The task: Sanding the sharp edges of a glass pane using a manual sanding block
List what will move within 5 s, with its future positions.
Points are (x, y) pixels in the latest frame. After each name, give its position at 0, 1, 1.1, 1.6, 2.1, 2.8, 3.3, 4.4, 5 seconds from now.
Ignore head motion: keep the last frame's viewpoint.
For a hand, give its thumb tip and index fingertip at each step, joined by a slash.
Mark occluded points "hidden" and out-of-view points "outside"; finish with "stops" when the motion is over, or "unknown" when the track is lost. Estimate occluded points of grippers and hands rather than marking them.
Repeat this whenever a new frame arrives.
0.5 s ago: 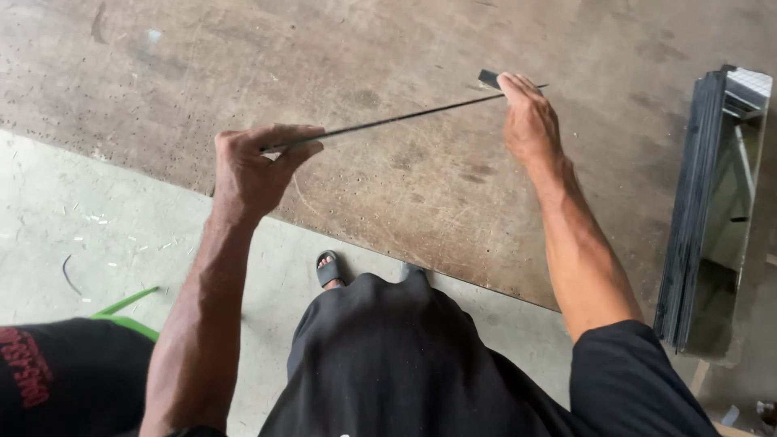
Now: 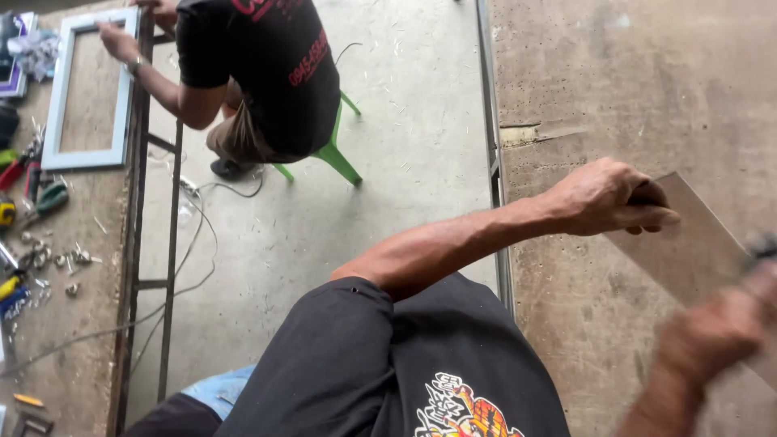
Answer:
long tinted glass pane: (704, 261) (732, 286) (739, 291) (730, 290) (731, 285) (700, 275) (633, 274) (670, 256) (696, 240)
dark sanding block: (764, 252) outside outside outside outside (753, 270) outside (772, 412) outside
left hand: (672, 217)/(663, 220) (674, 220)/(663, 223) (676, 220)/(667, 226) (689, 215)/(679, 221) (677, 212)/(665, 215) (650, 202)/(633, 205) (529, 214)/(510, 210) (564, 190)/(574, 200) (632, 159)/(627, 164)
right hand: (708, 259)/(737, 227) outside outside outside outside (744, 295)/(772, 285) outside (739, 419)/(723, 413) outside

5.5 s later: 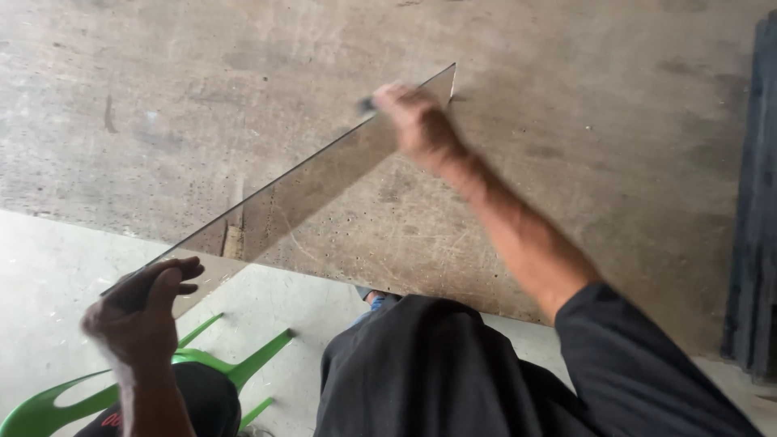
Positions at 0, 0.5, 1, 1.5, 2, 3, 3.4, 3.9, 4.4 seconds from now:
long tinted glass pane: (297, 194) (290, 193) (271, 198) (339, 203) (339, 202) (312, 215) (294, 203) (279, 208) (261, 212)
dark sanding block: (374, 104) (363, 138) (458, 81) (435, 180) (418, 182) (432, 167) (207, 251) (268, 183) (179, 228)
left hand: (170, 264)/(179, 262) (173, 263)/(158, 256) (157, 261)/(160, 263) (242, 283)/(260, 287) (261, 312)/(267, 309) (233, 290)/(240, 287) (186, 287)/(198, 279) (173, 266)/(189, 261) (170, 277)/(178, 268)
right hand: (374, 113)/(359, 113) (375, 137)/(355, 133) (484, 107)/(471, 90) (434, 172)/(427, 156) (419, 170)/(431, 176) (432, 167)/(435, 161) (246, 242)/(213, 237) (301, 173)/(280, 160) (218, 236)/(184, 225)

